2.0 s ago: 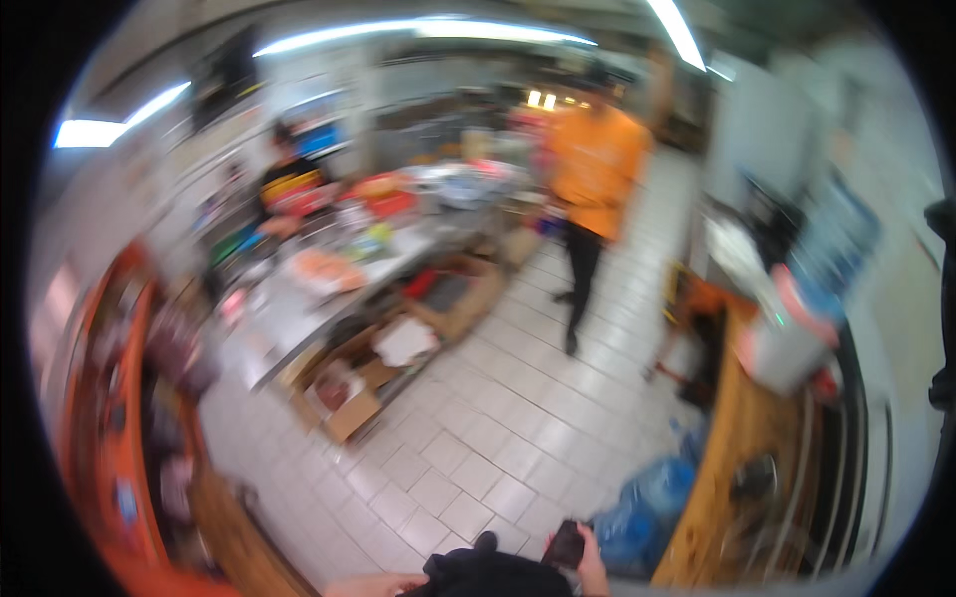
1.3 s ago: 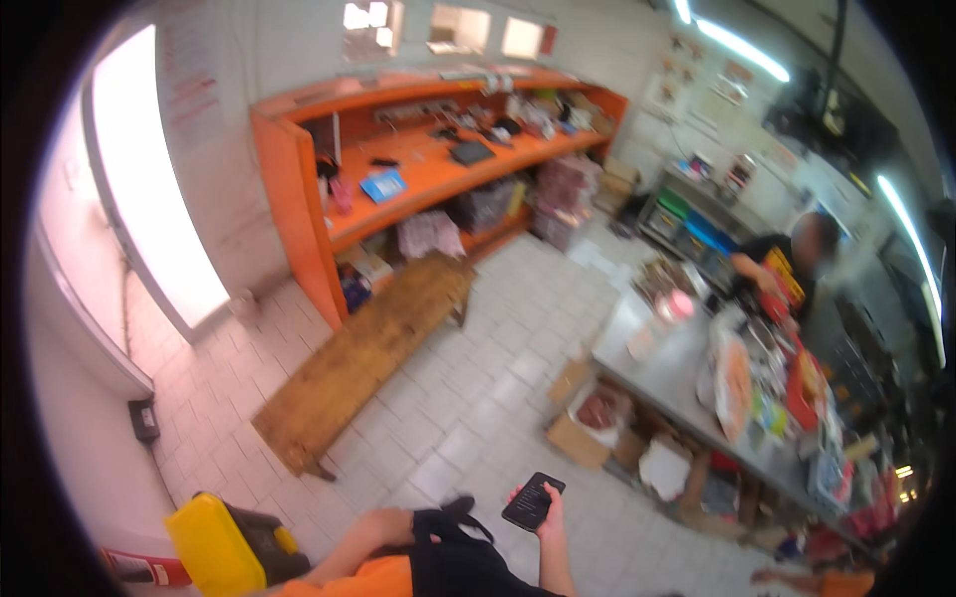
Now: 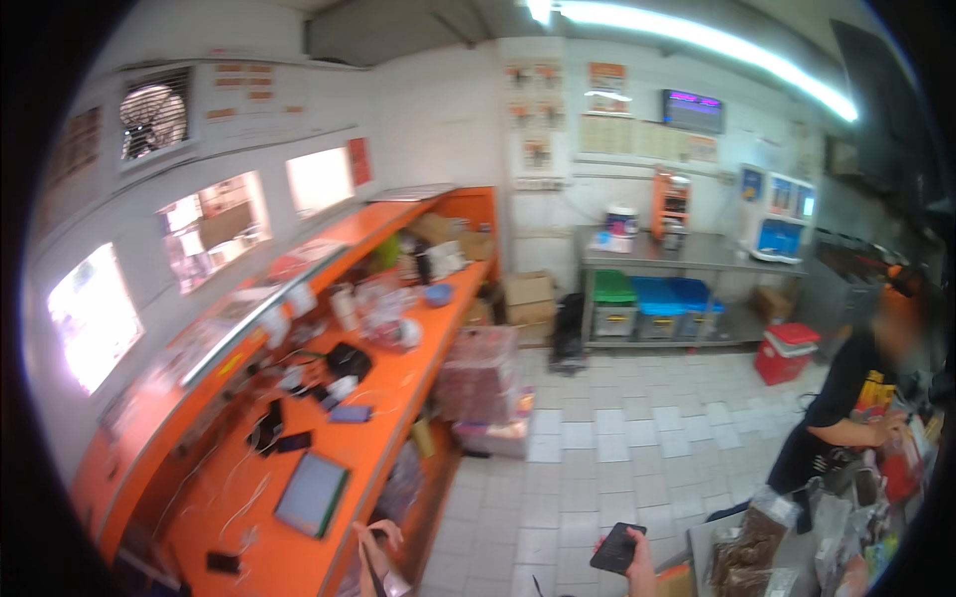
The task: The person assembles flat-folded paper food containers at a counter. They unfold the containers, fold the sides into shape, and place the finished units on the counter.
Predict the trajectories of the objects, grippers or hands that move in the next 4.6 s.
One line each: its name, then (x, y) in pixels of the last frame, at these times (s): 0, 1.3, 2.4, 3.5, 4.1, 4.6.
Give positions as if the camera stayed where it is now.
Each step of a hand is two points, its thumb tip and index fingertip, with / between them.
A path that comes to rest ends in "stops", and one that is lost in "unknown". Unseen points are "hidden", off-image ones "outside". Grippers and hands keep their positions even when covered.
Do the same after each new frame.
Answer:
black smartphone: (617, 548) (749, 400) (852, 390) (914, 403) (939, 402) (931, 395)
left hand: (369, 524)/(399, 540) (734, 298)/(729, 308) (856, 295)/(852, 305) (919, 349)/(916, 353) (944, 359)/(942, 366) unknown
right hand: (632, 527)/(615, 531) (763, 393)/(752, 390) (860, 388)/(857, 389) (918, 401)/(916, 402) unknown

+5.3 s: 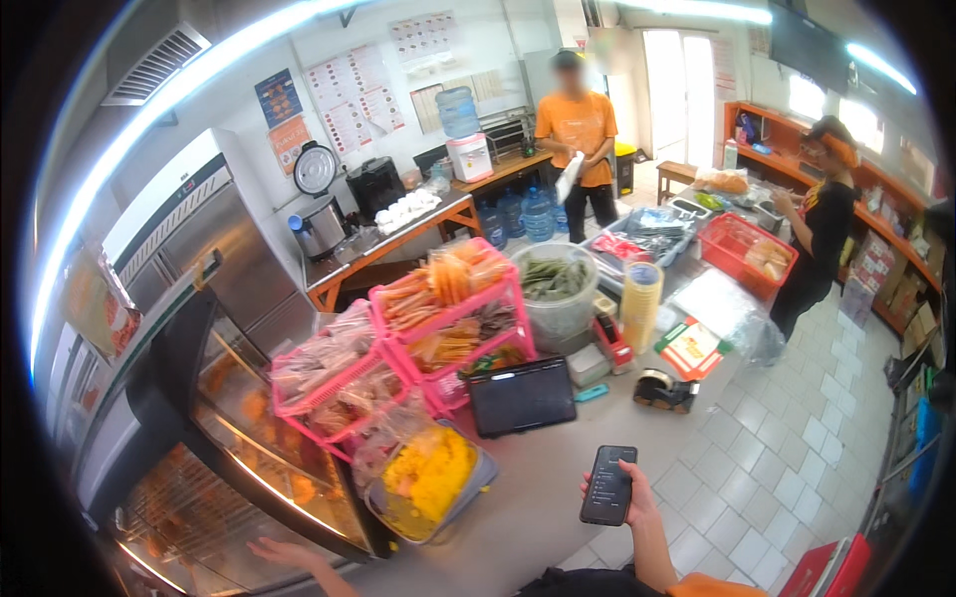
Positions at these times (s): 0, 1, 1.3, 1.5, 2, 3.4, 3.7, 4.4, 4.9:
black smartphone: (608, 485) (741, 365) (704, 345) (688, 346) stops
left hand: (259, 543)/(252, 543) (729, 447)/(710, 452) (688, 438)/(667, 443) (656, 445)/(643, 458) (687, 373)/(684, 390) (788, 363)/(765, 338) (804, 370)/(798, 361) (738, 525)/(723, 543) (725, 343)/(718, 345)
right hand: (625, 461)/(599, 468) (743, 367)/(723, 373) (697, 346)/(697, 356) (694, 352)/(697, 349) (699, 361)/(697, 347) (769, 231)/(777, 247) (726, 297)/(725, 307) (706, 344)/(697, 339) (770, 342)/(766, 338)

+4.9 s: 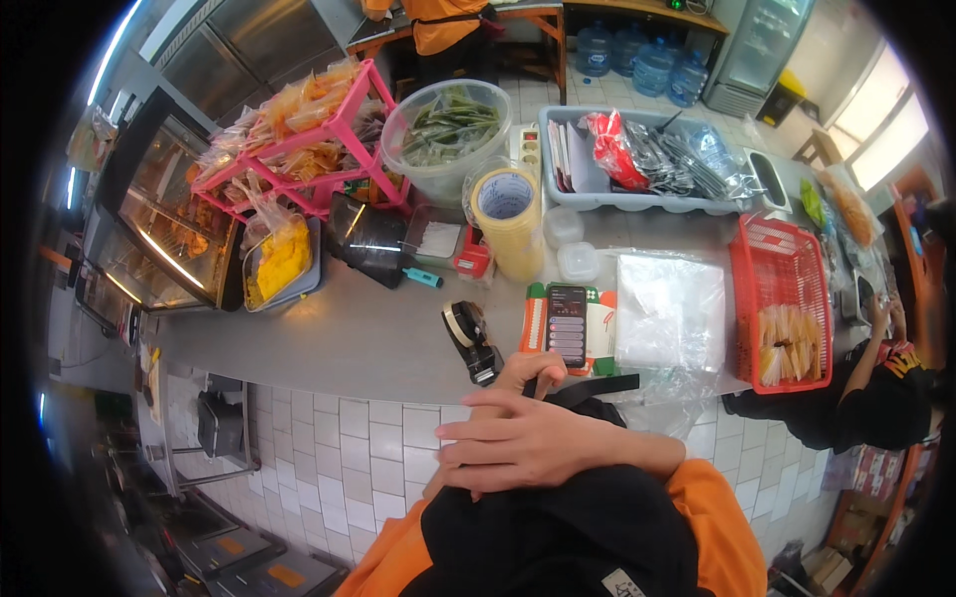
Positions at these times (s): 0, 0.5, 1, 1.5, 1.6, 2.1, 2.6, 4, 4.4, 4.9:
left hand: (528, 382)/(523, 374) (458, 588)/(483, 586) outside outside outside (433, 584)/(474, 547) outside (465, 390)/(490, 400) (458, 383)/(483, 392) unknown
right hand: (484, 470)/(464, 462) (485, 444)/(480, 432) (464, 422)/(478, 414) (398, 387)/(415, 381) (400, 403)/(414, 396) (426, 413)/(438, 412) (423, 420)/(435, 418) (577, 334)/(578, 319) (567, 355)/(571, 321) (573, 341)/(575, 318)

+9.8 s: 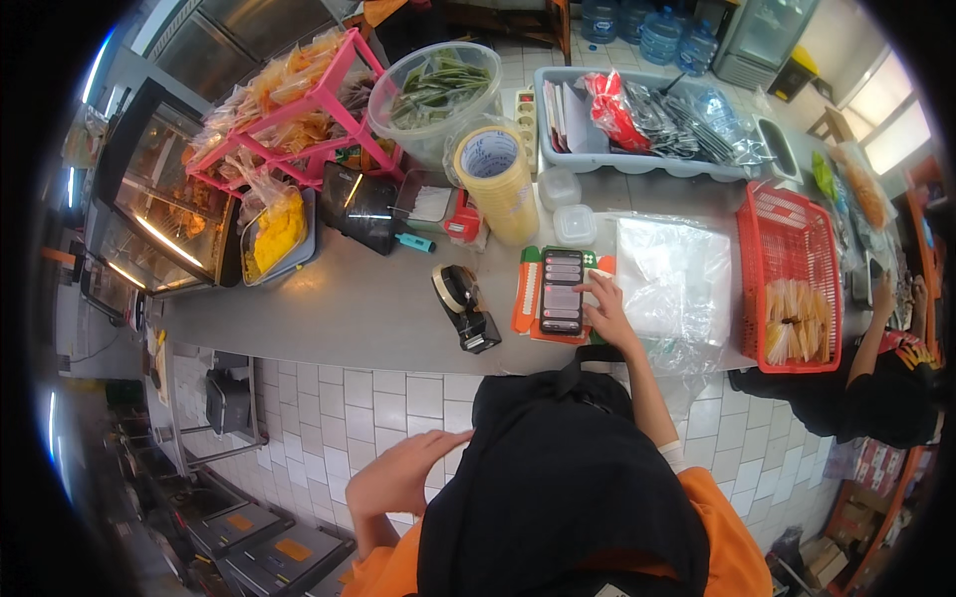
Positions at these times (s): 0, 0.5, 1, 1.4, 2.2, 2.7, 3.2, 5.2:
left hand: (446, 503)/(474, 437) (448, 462)/(480, 411) unknown
right hand: (587, 308)/(578, 289) (589, 310)/(575, 294) (591, 310)/(577, 282) (587, 307)/(580, 277) (563, 314)/(574, 280) (577, 314)/(572, 300) stops

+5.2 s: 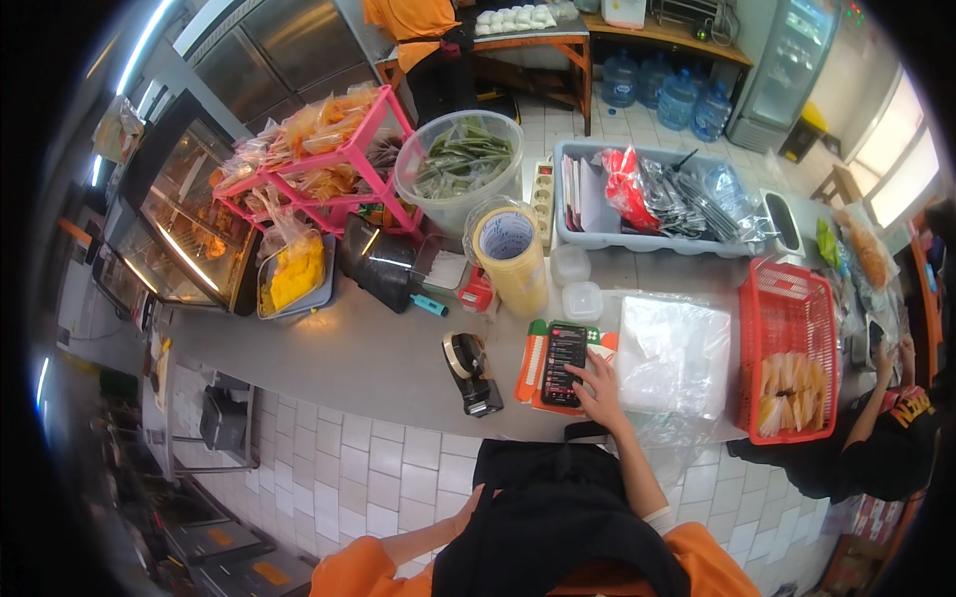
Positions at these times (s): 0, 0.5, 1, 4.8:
right hand: (576, 385)/(569, 367) (543, 370)/(594, 335) (546, 372)/(591, 338) (580, 371)/(591, 336)

